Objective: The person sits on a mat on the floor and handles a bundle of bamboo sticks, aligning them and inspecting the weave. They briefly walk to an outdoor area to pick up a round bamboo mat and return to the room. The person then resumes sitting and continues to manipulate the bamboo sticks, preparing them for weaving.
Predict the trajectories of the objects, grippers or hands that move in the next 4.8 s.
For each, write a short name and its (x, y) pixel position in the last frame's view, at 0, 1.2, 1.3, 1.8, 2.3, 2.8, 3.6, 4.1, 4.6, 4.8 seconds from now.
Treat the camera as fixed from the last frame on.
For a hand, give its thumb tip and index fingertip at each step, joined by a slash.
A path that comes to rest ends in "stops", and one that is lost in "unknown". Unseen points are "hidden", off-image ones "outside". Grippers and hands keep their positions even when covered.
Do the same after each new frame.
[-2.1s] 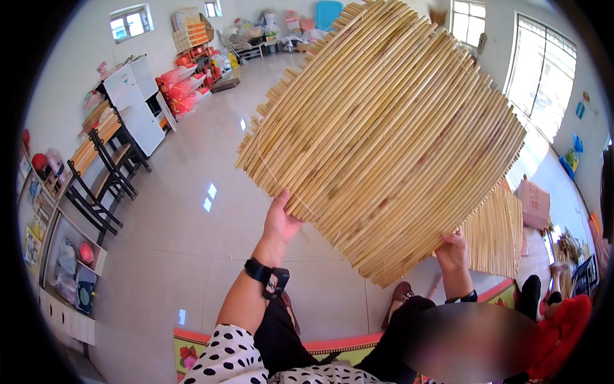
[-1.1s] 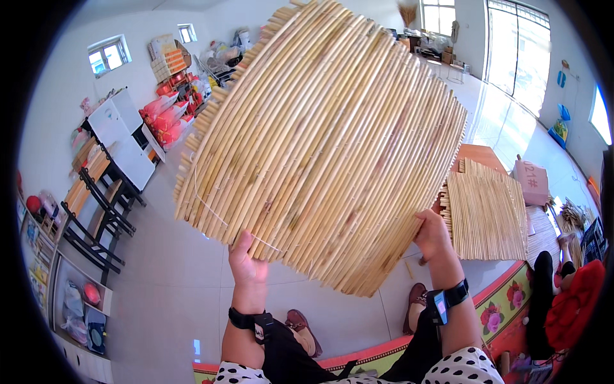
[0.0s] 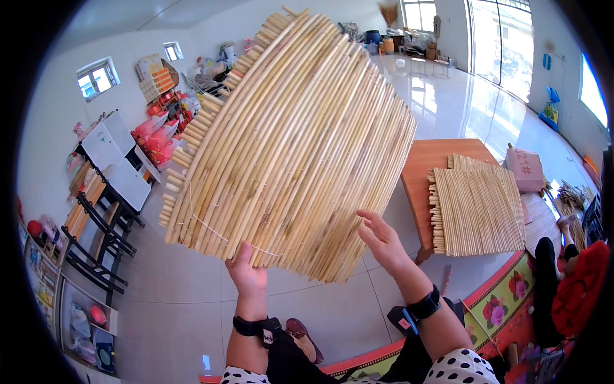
large stitched bamboo stick panel: (302, 154) (420, 210) (426, 208) (413, 213) (354, 170) (268, 145) (295, 138) (304, 129) (322, 156) (317, 150)
left hand: (245, 244)/(234, 227) (279, 266)/(304, 249) (280, 255)/(303, 245) (306, 258)/(323, 244) (269, 246)/(275, 229) (245, 245)/(241, 224) (246, 257)/(241, 227) (242, 243)/(242, 228) (220, 232)/(238, 227) (214, 236)/(226, 227)
right hand: (362, 230)/(360, 214) (471, 304)/(444, 296) (470, 300)/(444, 292) (463, 269)/(436, 264) (452, 215)/(424, 209) (430, 198)/(403, 187) (417, 191)/(404, 182) (431, 192)/(417, 181) (410, 196)/(397, 190) (406, 205)/(393, 194)

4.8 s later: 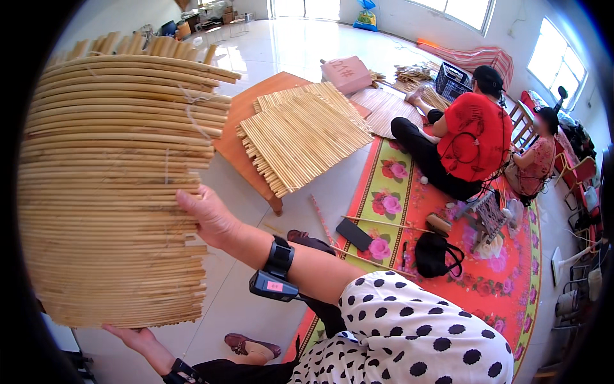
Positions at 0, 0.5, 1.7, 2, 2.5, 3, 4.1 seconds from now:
large stitched bamboo stick panel: (101, 192) (95, 189) (111, 185) (113, 184) (110, 191) stops
left hand: (104, 326)/(107, 310) (100, 329)/(103, 314) (101, 315)/(105, 300) (103, 315)/(107, 300) (105, 314)/(114, 299) (105, 318)/(110, 303) (105, 317)/(108, 303)
right hand: (177, 189)/(169, 185) (178, 218)/(157, 188) (180, 207)/(171, 174) (185, 199)/(174, 173) (182, 195)/(176, 171) (179, 204)/(172, 174) (179, 203)/(169, 175)

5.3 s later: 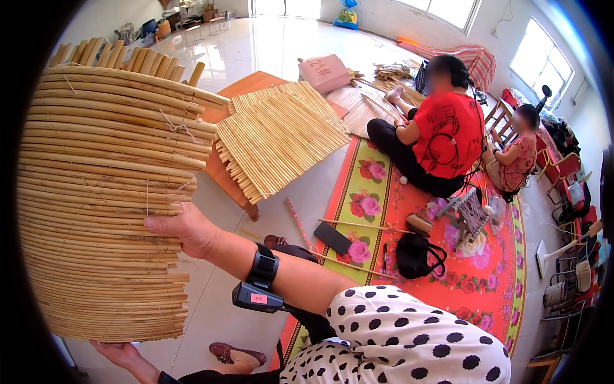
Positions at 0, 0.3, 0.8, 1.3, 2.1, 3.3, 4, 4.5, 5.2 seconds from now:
large stitched bamboo stick panel: (82, 206) (82, 206) (83, 207) (82, 207) (85, 202) (54, 265) (61, 266) (63, 266) (58, 245)
left hand: (91, 338)/(92, 323) (91, 337)/(93, 322) (91, 337)/(92, 323) (90, 336)/(92, 322) (89, 329)/(95, 316) (84, 342)/(83, 322) stops

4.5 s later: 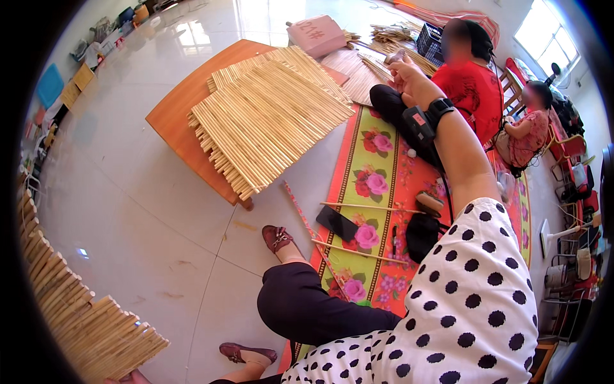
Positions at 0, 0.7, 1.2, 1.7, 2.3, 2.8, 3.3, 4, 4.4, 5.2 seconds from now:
large stitched bamboo stick panel: (62, 317) (53, 292) (48, 277) hidden hidden (45, 271) (67, 277) (62, 265) (62, 267) (71, 289)
right hand: (388, 67)/(400, 58) (383, 65)/(390, 56) (388, 57)/(389, 60) (252, 103)/(261, 71) unknown

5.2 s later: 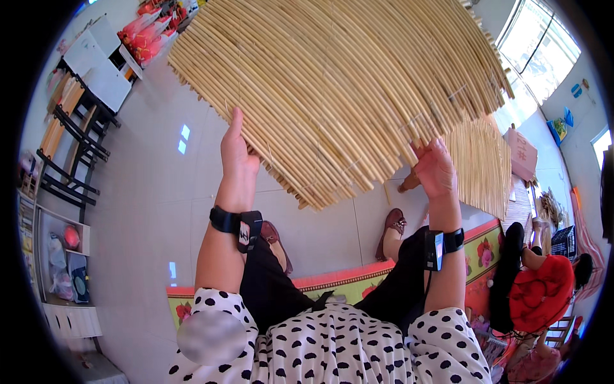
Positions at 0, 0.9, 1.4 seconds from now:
large stitched bamboo stick panel: (336, 62) (319, 67) (324, 57)
left hand: (236, 110)/(251, 109) (240, 109)/(257, 107) (226, 109)/(257, 97)
right hand: (435, 141)/(432, 133) (376, 148)/(381, 130) (392, 147)/(397, 132)

